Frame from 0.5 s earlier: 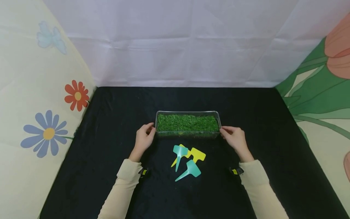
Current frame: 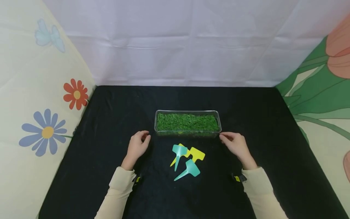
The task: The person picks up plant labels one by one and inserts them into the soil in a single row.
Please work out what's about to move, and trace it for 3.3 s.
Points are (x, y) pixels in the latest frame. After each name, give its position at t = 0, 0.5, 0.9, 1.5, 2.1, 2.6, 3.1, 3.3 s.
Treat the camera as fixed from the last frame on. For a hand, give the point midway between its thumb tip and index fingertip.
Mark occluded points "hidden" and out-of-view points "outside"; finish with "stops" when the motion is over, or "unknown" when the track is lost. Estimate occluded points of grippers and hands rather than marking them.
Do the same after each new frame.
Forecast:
left hand: (157, 135) (157, 142) stops
right hand: (228, 135) (225, 142) (217, 144) (198, 147) (191, 149) (190, 152) stops

